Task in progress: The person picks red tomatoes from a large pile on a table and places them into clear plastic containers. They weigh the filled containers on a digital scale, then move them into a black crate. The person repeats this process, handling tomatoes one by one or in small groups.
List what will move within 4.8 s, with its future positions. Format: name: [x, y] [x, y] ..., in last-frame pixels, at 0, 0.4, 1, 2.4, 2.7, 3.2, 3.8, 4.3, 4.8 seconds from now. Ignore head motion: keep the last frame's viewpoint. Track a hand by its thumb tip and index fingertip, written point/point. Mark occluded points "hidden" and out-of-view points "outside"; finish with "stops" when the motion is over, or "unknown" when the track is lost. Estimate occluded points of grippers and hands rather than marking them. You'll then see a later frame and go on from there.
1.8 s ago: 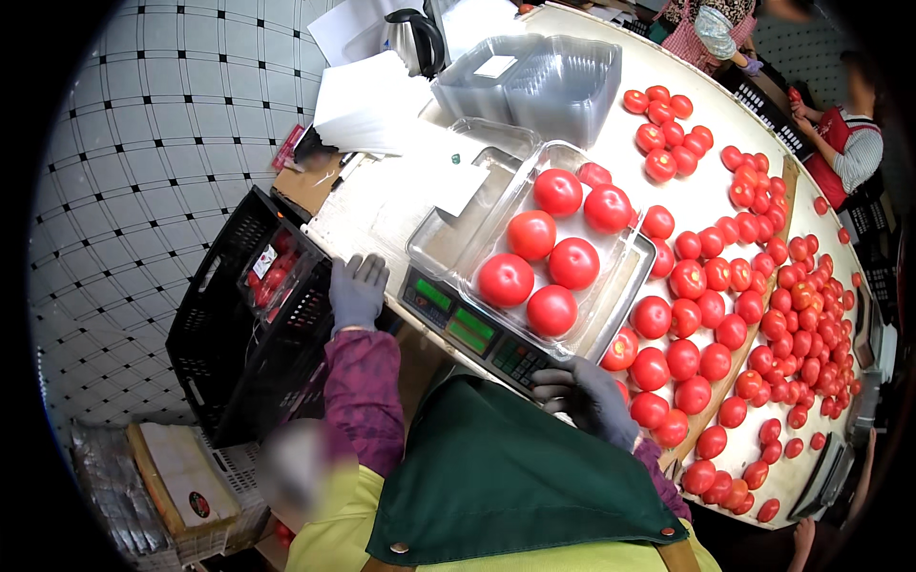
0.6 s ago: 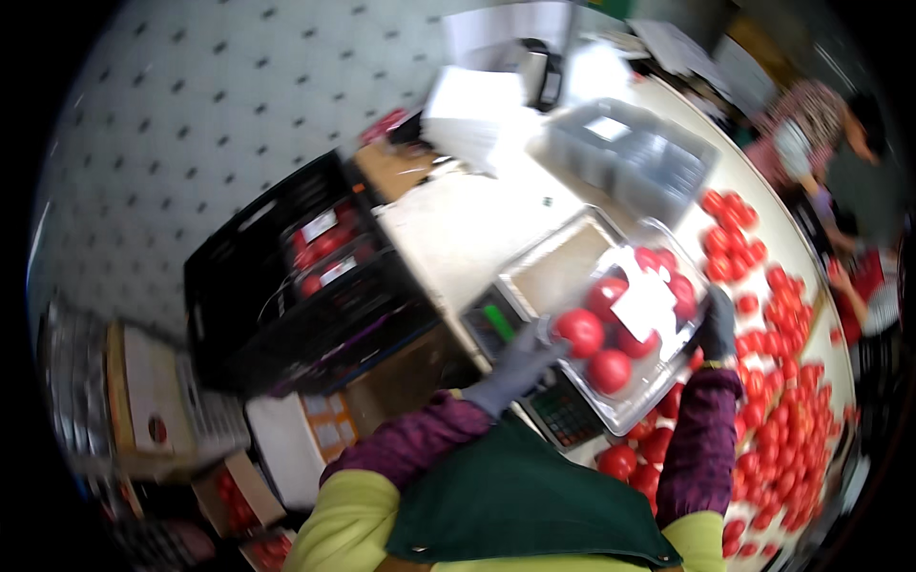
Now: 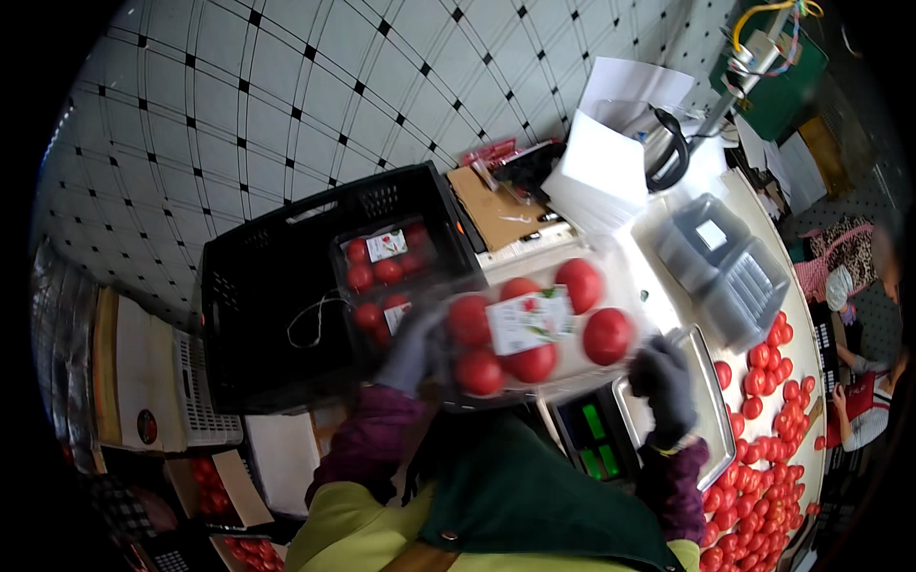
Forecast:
clear plastic tomato container: [532, 326] [385, 241] stops
clear plastic tomato container: hidden hidden [746, 290] [699, 427] stops
white foam sheet: hidden hidden [605, 156] [688, 425] [688, 424] [711, 429] stops
red tomato: hidden hidden hidden [744, 485] [744, 485] [741, 473] [762, 471] [701, 463] hidden
red tomato: hidden hidden hidden [736, 470] [736, 470] [736, 470] [734, 473] [697, 479] [670, 484]
left hand: [436, 310]/[445, 300] [335, 261]/[318, 243] [546, 197]/[550, 179] [651, 452]/[673, 439] [646, 460]/[682, 448] [706, 491]/[727, 471] [765, 450]/[747, 430] [650, 473]/[687, 448] [666, 474]/[686, 461]
right hand: [647, 354]/[639, 367] [455, 271]/[451, 271] [734, 334]/[737, 335] [645, 499]/[661, 492] [649, 515]/[673, 501] [723, 466]/[742, 459] [741, 472]/[745, 463] [680, 502]/[709, 474] [730, 416]/[732, 404]

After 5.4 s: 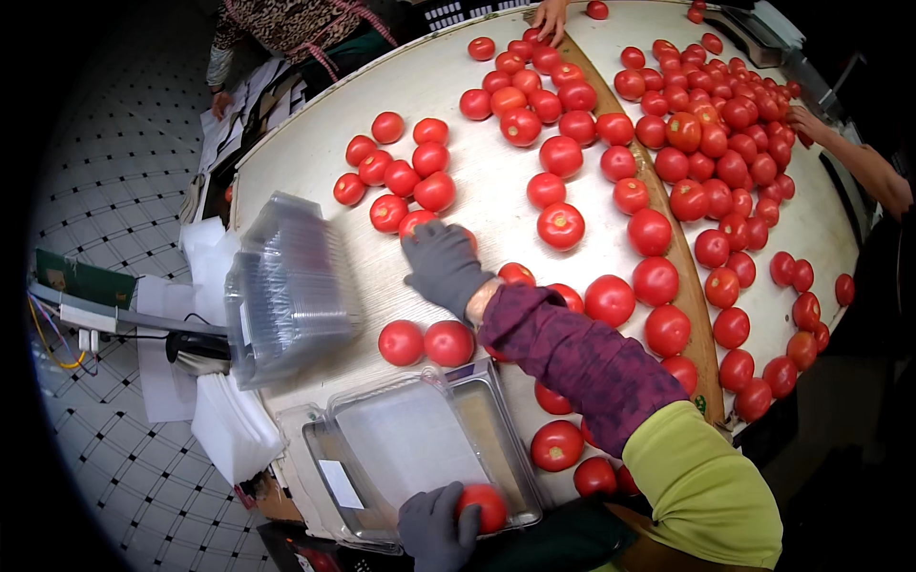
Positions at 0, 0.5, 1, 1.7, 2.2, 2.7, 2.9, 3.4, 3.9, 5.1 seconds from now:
red tomato: [561, 226] [572, 245] [394, 513] [407, 462] [399, 475] stops
red tomato: [561, 156] [561, 156] [545, 154] [598, 280] [592, 194] stops
left hand: [470, 507]/[458, 486] [447, 510]/[441, 465] [349, 530]/[354, 469] [427, 481]/[407, 450] [454, 502]/[439, 478] [533, 527]/[532, 509] [600, 510]/[602, 476] [586, 489]/[594, 450] [586, 482]/[613, 453] [593, 461]/[612, 410]
right hand: [412, 277]/[413, 249] [555, 261]/[567, 212] [533, 167]/[543, 135] [613, 262]/[585, 256] [718, 341]/[697, 331] [628, 469]/[629, 448] [642, 458]/[650, 433] [665, 383]/[686, 348] [666, 277]/[678, 255] [599, 143]/[609, 112]

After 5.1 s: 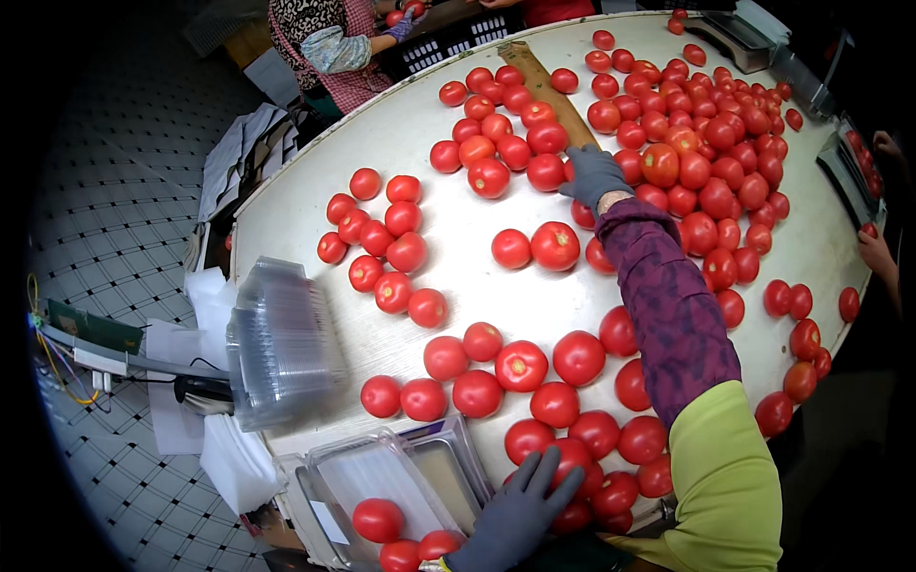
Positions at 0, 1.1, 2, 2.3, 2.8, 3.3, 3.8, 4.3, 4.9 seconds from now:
red tomato: hidden hidden [362, 472] [362, 472] [362, 472] [377, 436] [258, 509] [525, 430] [459, 413]
red tomato: hidden hidden hidden hidden hidden [562, 411] [377, 438] [384, 443] [384, 443]
left hand: [559, 509]/[573, 463] [439, 537]/[408, 506] outside [330, 570]/[329, 558] [320, 542]/[297, 534] [395, 462]/[356, 418] [264, 534]/[249, 494] [274, 539]/[260, 518] [301, 519]/[304, 503]
right hand: [566, 183]/[575, 148] [554, 175]/[550, 146] [457, 455]/[442, 432] [572, 503]/[559, 484] [514, 553]/[511, 547] [546, 449]/[565, 401] [392, 472]/[353, 456] [542, 422]/[526, 385] [587, 414]/[556, 405]

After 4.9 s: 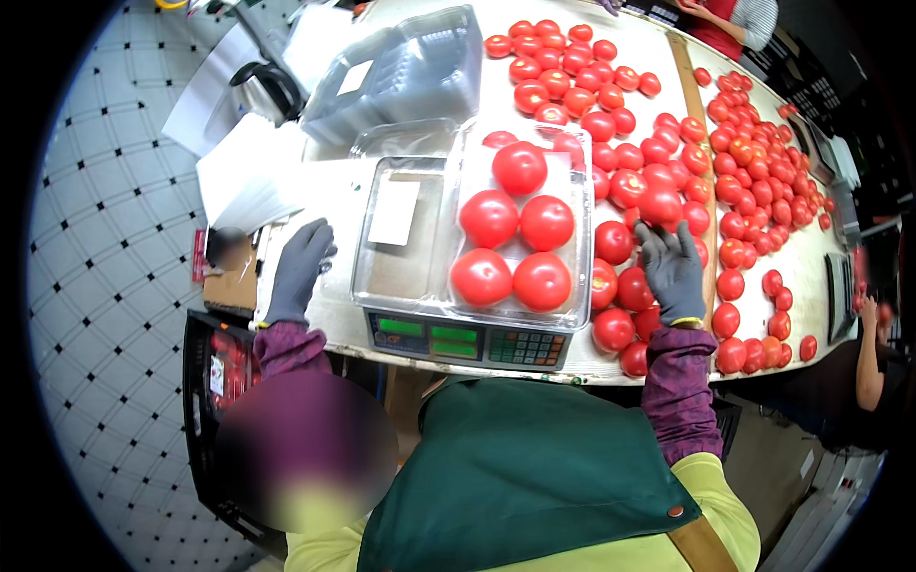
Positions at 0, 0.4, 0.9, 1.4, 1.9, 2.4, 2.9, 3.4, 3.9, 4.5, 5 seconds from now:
clear plastic tomato container: [515, 226] [516, 226] [526, 221] [530, 217] [340, 275] [278, 404] [266, 396] stops
clear plastic tomato container: hidden hidden hidden hidden hidden hidden [450, 61] [411, 58] [485, 227] [505, 225] [509, 220]
white foam sheet: hidden hidden hidden hidden hidden hidden hidden [245, 161] [441, 155] [503, 217] [503, 217]
left hand: [327, 227]/[327, 222] [447, 240]/[443, 199] [509, 275]/[510, 231] [473, 300]/[432, 274] [281, 332]/[292, 318] [283, 432]/[254, 424] [229, 253]/[220, 238] [253, 183]/[249, 183] [422, 213]/[418, 199] [435, 252]/[429, 213] [249, 244]/[269, 236]
right hand: [682, 225]/[655, 217] [589, 301]/[564, 320] [591, 256]/[581, 282] [585, 124]/[580, 134] [438, 143]/[447, 159] [285, 320]/[289, 318] [467, 96]/[469, 96] [436, 67]/[438, 63] [512, 323]/[519, 314] [539, 329]/[544, 301] [546, 346]/[557, 309]

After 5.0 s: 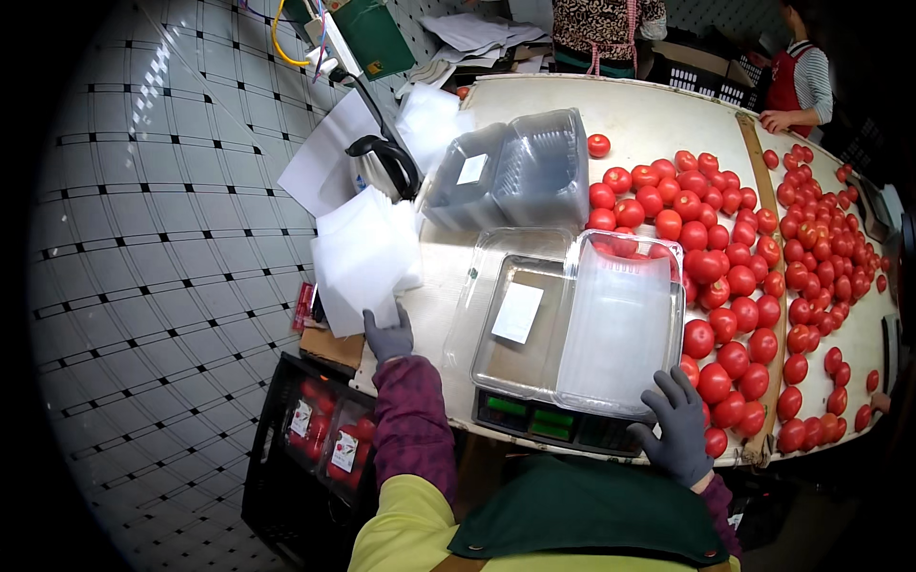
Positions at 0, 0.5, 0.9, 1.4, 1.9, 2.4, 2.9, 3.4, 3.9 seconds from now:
red tomato: [697, 337] [697, 337] [697, 334] [691, 292] [654, 330] [609, 328] [579, 363] [575, 377] [579, 370]
red tomato: hidden hidden hidden hidden [735, 257] [739, 248] [723, 314] [631, 382] [632, 387]
red tomato: hidden hidden hidden hidden hidden hidden hidden [699, 284] [662, 256]
left hand: [362, 309]/[380, 304] [354, 252]/[368, 251] [471, 281]/[479, 274] [657, 375]/[669, 333] [647, 287]/[656, 297] [581, 290]/[613, 296] [606, 383]/[560, 323] [585, 398]/[580, 364] [628, 397]/[623, 364]
right hand: [636, 430]/[651, 398] [625, 432]/[651, 403] [689, 336]/[708, 312] [712, 271]/[695, 269] [725, 263]/[733, 252] [739, 239]/[738, 237] [750, 288]/[706, 290] [626, 394]/[629, 367] [655, 269]/[654, 252]

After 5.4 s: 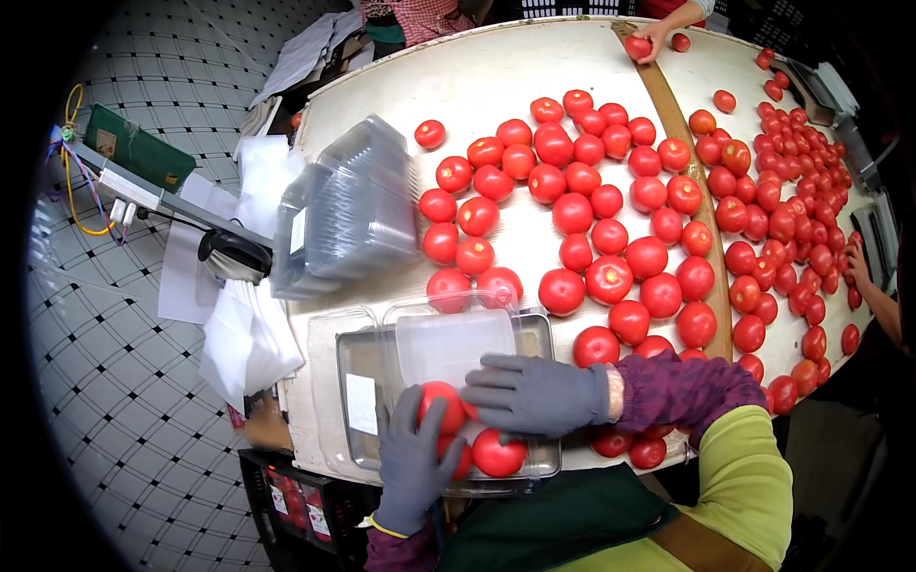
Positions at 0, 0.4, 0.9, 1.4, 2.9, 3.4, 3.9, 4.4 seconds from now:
red tomato: hidden hidden [436, 204] [447, 206] [421, 348] stops
red tomato: hidden hidden hidden hidden [600, 236] [601, 355] [641, 364] [642, 365]
left hand: [459, 442]/[441, 405] [498, 434]/[475, 388] [467, 435]/[456, 388] [475, 426]/[467, 383] [379, 420]/[356, 395] [354, 486]/[328, 471] [399, 461]/[377, 441] [510, 459]/[504, 417]
right hand: [502, 427]/[479, 415] [465, 236]/[468, 215] [480, 232]/[486, 208] [440, 209]/[445, 183] [596, 244]/[584, 203] [585, 359]/[579, 321] [666, 340]/[627, 346] [673, 338]/[633, 349]

